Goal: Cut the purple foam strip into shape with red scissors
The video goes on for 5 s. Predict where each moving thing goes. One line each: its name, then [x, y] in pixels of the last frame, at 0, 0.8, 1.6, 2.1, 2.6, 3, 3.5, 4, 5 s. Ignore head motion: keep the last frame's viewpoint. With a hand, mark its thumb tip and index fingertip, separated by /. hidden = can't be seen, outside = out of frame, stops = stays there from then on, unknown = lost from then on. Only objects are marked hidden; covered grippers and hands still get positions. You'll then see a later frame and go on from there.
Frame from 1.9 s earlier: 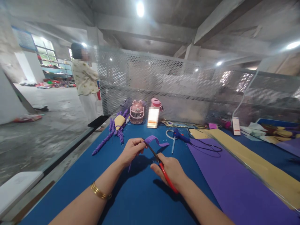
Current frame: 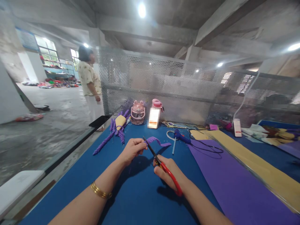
right hand: [152, 168]/[156, 169] [158, 158]/[156, 171] stops

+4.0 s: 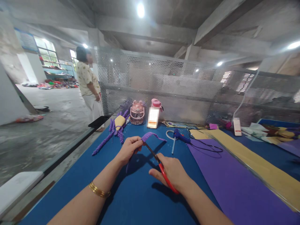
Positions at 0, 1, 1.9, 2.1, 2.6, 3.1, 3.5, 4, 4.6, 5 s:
right hand: [149, 170]/[156, 161] [149, 169]/[157, 161] [151, 163]/[158, 162] [151, 162]/[158, 162] [151, 161]/[158, 162] [152, 161]/[158, 163] [152, 162]/[158, 163] [153, 161]/[157, 165] [149, 169]/[156, 162] [149, 166]/[156, 163]

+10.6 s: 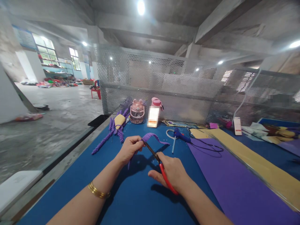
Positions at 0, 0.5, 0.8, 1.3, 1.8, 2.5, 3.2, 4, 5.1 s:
right hand: [147, 172]/[156, 160] [147, 172]/[156, 160] [146, 174]/[156, 161] [150, 165]/[158, 163] [150, 164]/[157, 163] [149, 167]/[157, 162] [146, 172]/[155, 161] [152, 165]/[157, 163] [153, 161]/[157, 169]

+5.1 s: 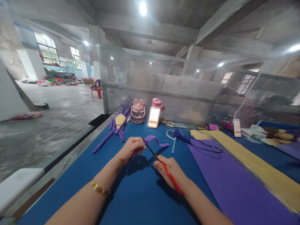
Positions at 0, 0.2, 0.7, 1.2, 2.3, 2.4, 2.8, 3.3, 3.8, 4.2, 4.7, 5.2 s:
right hand: [154, 161]/[157, 169] [153, 164]/[157, 170] [152, 163]/[156, 168] [153, 161]/[156, 168] [158, 159]/[156, 172] [158, 158]/[156, 172] [157, 159]/[157, 172] [157, 158]/[156, 171] [160, 159]/[155, 170] [166, 162]/[154, 170] [151, 172]/[154, 166] [149, 171]/[156, 163]

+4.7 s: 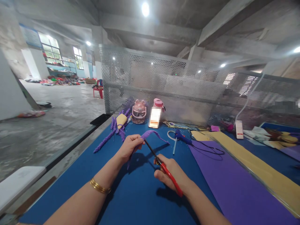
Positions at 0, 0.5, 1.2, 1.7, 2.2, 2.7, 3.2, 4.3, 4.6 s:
purple foam strip: [146, 134] [148, 136] [149, 136] [148, 136] [148, 137] [148, 137] [149, 138] stops
left hand: [144, 138]/[143, 144] [146, 141]/[145, 147] [146, 143]/[144, 148] [146, 143]/[144, 148] [145, 143]/[143, 149] [145, 144]/[143, 149] [146, 144]/[144, 149] [145, 145]/[144, 150] [146, 146]/[144, 152]
right hand: [152, 173]/[155, 167] [150, 172]/[157, 163] [149, 173]/[157, 163] [153, 168]/[158, 163] [153, 165]/[158, 164] [152, 164]/[158, 164] [150, 168]/[157, 163] [149, 170]/[158, 163] [149, 172]/[157, 164]

